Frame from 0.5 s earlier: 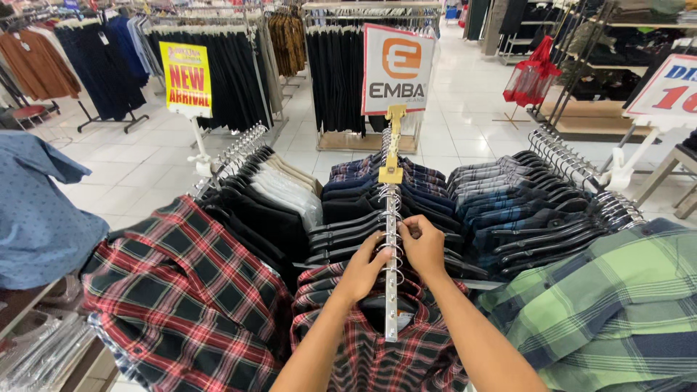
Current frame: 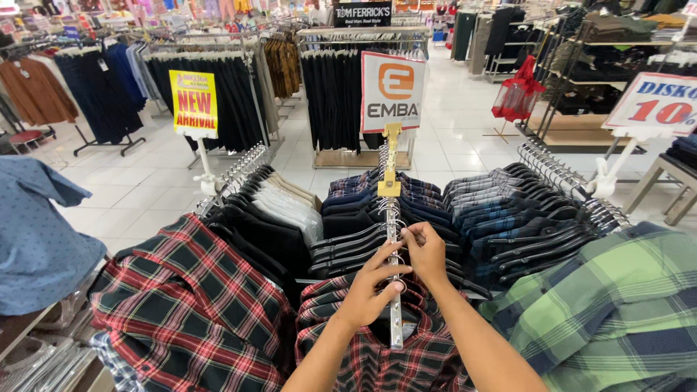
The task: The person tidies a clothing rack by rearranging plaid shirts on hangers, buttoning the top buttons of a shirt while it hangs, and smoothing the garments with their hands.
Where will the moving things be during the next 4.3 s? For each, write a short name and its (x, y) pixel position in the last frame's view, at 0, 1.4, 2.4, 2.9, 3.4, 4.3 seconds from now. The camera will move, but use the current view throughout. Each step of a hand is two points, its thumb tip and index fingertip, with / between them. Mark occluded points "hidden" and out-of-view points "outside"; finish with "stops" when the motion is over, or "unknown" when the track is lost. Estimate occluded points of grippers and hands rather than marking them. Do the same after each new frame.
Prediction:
black plastic hanger: (396, 265) (464, 245) outside (396, 389) (391, 368) (398, 363)
left hand: (402, 282)/(413, 271) (391, 290)/(399, 276) outside outside (363, 379)/(363, 367) (359, 379)/(357, 370)
right hand: (405, 230)/(406, 235) (482, 210)/(477, 210) (419, 373)/(419, 388) outside/(414, 372) (411, 379)/(416, 369) (415, 370)/(416, 359)

